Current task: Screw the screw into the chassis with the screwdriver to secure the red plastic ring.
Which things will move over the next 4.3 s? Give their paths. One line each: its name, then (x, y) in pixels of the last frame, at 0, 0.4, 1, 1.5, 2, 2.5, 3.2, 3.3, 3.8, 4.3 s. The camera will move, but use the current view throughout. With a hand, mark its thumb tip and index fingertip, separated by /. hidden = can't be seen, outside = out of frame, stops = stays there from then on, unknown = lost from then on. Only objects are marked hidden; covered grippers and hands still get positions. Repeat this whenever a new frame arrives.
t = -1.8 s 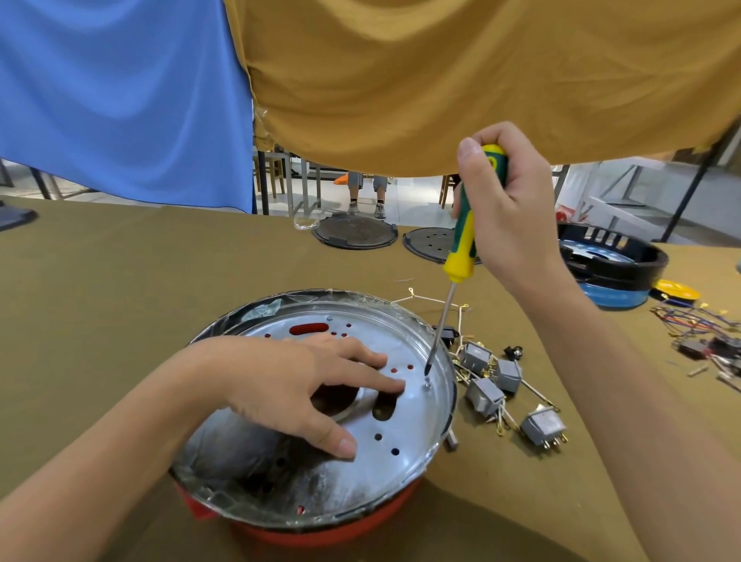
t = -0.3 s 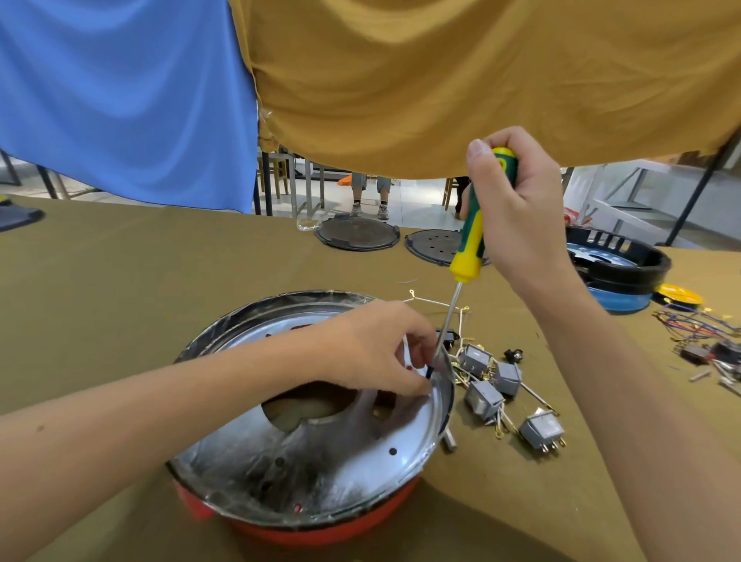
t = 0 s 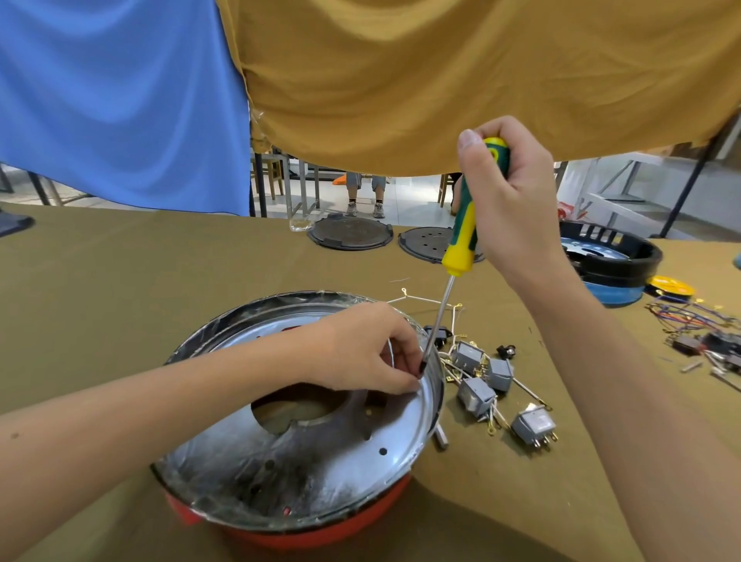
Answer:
green and yellow screwdriver: (463, 240) (468, 237) (467, 239) (459, 245) (450, 252) (439, 253) (446, 256) (436, 256) (452, 261) (456, 264)
small silver screw: (418, 379) (418, 371) (424, 376) (424, 382) (422, 383) (422, 383) (422, 391) stops
left hand: (423, 378)/(420, 376) (411, 367)/(417, 365) (422, 376)/(429, 372) (425, 385)/(427, 380) (426, 392)/(421, 379) (424, 386)/(419, 376) (432, 378)/(431, 369) (432, 374)/(425, 364) (387, 409)/(410, 355) (371, 431)/(398, 360)
right hand: (465, 131)/(467, 162) (471, 125)/(473, 156) (468, 126)/(471, 157) (452, 133)/(454, 161) (439, 142)/(443, 164) (410, 162)/(419, 176) (406, 165)/(437, 190) (419, 156)/(408, 176) (415, 177)/(431, 195) (424, 177)/(439, 201)

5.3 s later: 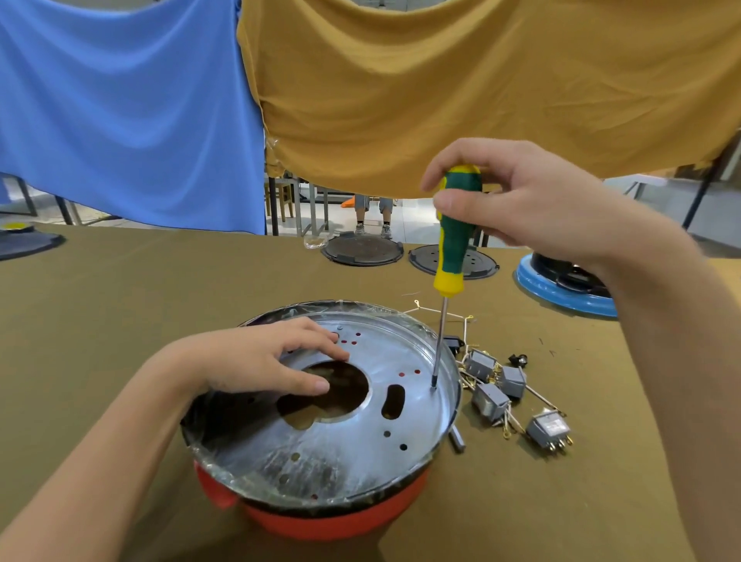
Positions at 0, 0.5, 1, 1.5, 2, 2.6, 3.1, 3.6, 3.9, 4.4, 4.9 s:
green and yellow screwdriver: (452, 263) (455, 265) (447, 269) (448, 267) (450, 268) (469, 273) (454, 271) (461, 270) (459, 271) (464, 271) (458, 270)
right hand: (434, 192)/(424, 193) (433, 198)/(438, 199) (415, 207)/(429, 204) (412, 201)/(432, 203) (420, 203)/(433, 206) (422, 185)/(464, 215) (410, 196)/(458, 205) (415, 207)/(456, 212) (444, 208)/(432, 205) (450, 214)/(440, 204) (433, 210)/(419, 186)

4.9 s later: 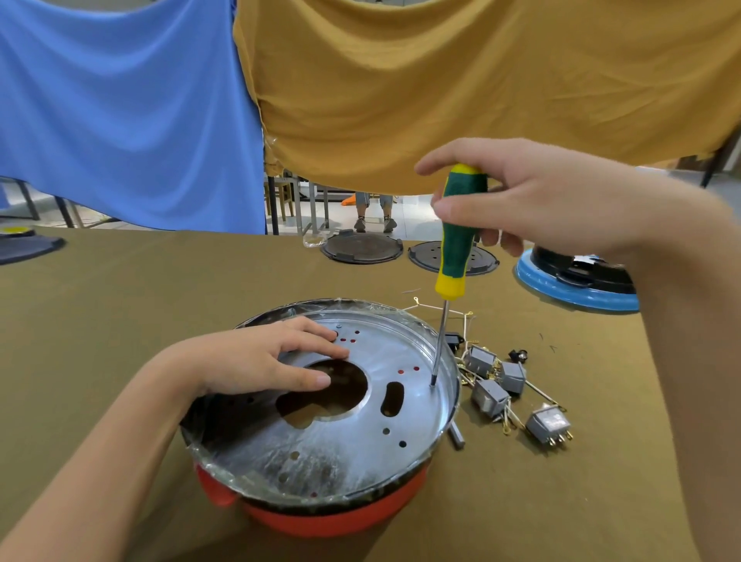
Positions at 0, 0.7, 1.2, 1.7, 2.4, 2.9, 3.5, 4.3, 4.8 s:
green and yellow screwdriver: (454, 267) (450, 264) (453, 266) (413, 238) (476, 308) (468, 323) (499, 308) (440, 329) (494, 294)
round metal chassis with red plastic ring: (322, 415) (322, 414) (322, 415) (319, 413) (322, 366) (317, 369) (296, 387) (311, 400) (309, 410)
small silver screw: (433, 387) (432, 388) (434, 390) (188, 403) stops
left hand: (334, 380)/(359, 356) (335, 381)/(360, 355) (335, 381)/(360, 353) (309, 304)/(321, 297) (241, 321)/(269, 306) (226, 314)/(228, 339) (211, 334)/(212, 341) (254, 331)/(268, 330) (238, 338)/(252, 344)
right hand: (428, 207)/(414, 182) (429, 217)/(425, 198) (417, 217)/(460, 196) (406, 181)/(418, 172) (454, 320)/(458, 328) (418, 342)/(424, 341) (457, 334)/(470, 333) (434, 359)/(443, 343) (454, 328)/(466, 317)

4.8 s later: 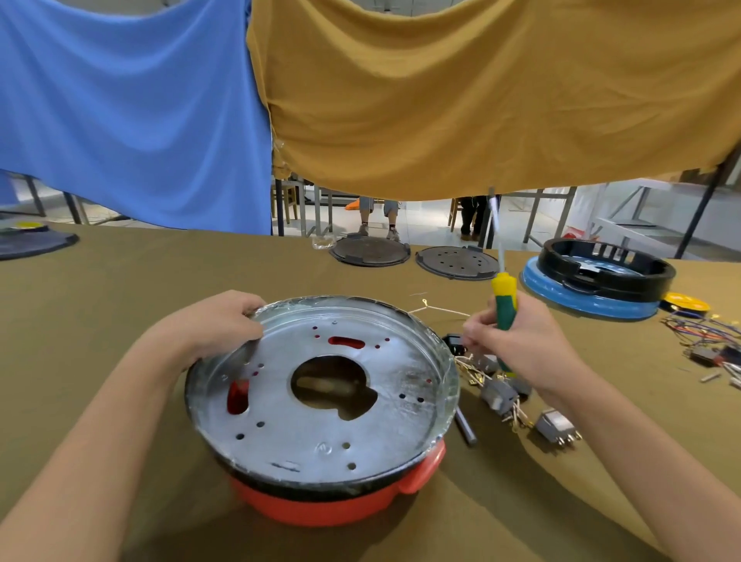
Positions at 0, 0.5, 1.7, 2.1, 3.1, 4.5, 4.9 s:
green and yellow screwdriver: (505, 297) (506, 292) (489, 296) (481, 292) (461, 319) (443, 222) (434, 243)
round metal chassis with red plastic ring: (323, 406) (336, 404) (335, 415) stops
small silver screw: hidden hidden (426, 323) (415, 306) (339, 278) (431, 351) (437, 368)
left hand: (255, 333)/(269, 340) (255, 336)/(275, 328) (425, 327)/(419, 321) (410, 303)/(418, 301) (338, 285)/(344, 277) (431, 349)/(424, 348) (439, 362)/(436, 359)
right hand: (465, 329)/(477, 319) (457, 320)/(481, 307) (426, 324)/(460, 312) (446, 287)/(450, 305) (453, 335)/(446, 305) (437, 142)/(444, 129) (414, 175)/(420, 158)

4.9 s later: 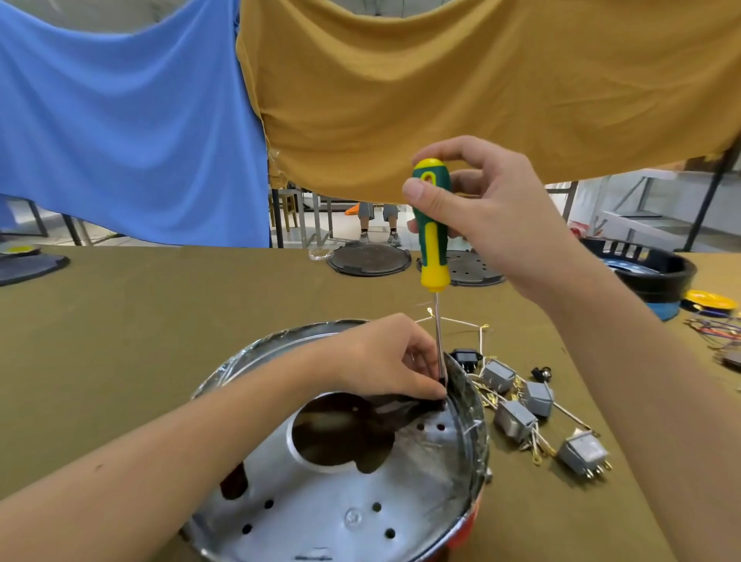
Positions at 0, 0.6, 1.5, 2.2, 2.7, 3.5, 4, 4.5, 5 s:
green and yellow screwdriver: (434, 257) (439, 262) (437, 267) (450, 266) (448, 266) (453, 266) (443, 270) (459, 269) (467, 275)
small silver screw: (445, 394) (444, 396) (445, 395) (447, 396) (445, 395) (445, 408) (446, 409) (445, 409) (447, 399)
left hand: (447, 387)/(443, 383) (446, 393)/(440, 388) (448, 393)/(450, 387) (446, 394)/(446, 388) (446, 392)/(445, 386) (430, 449)/(392, 402) (430, 445)/(403, 411) (431, 445)/(408, 415) (449, 396)/(443, 390)
right hand: (408, 183)/(414, 163) (416, 187)/(421, 169) (425, 190)/(412, 176) (448, 186)/(434, 174) (443, 191)/(429, 178) (450, 193)/(426, 176) (433, 199)/(408, 183) (438, 204)/(411, 187) (404, 211)/(446, 208)

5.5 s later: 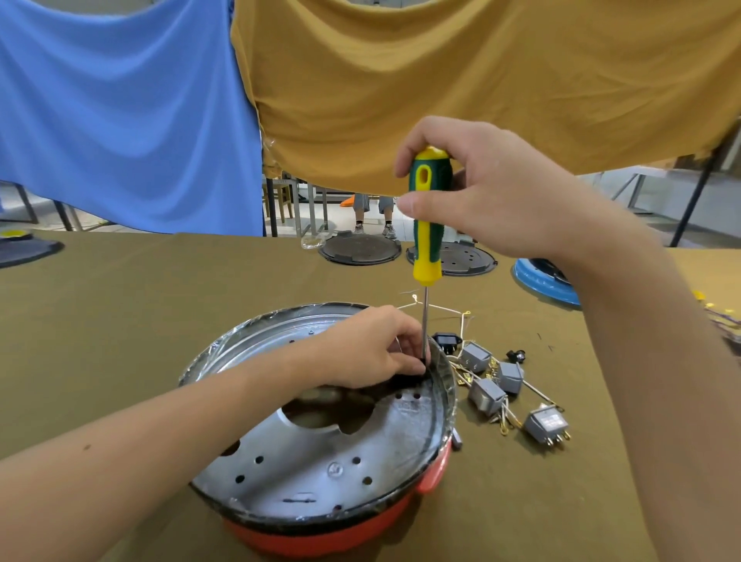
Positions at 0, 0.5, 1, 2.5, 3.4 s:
left hand: (425, 367)/(427, 364) (424, 372)/(425, 365) (426, 361)/(429, 357) (260, 336)/(296, 307) (258, 336)/(294, 306)
right hand: (396, 195)/(397, 178) (379, 203)/(398, 191) (392, 177)/(410, 191) (394, 184)/(421, 194) (405, 174)/(416, 189)

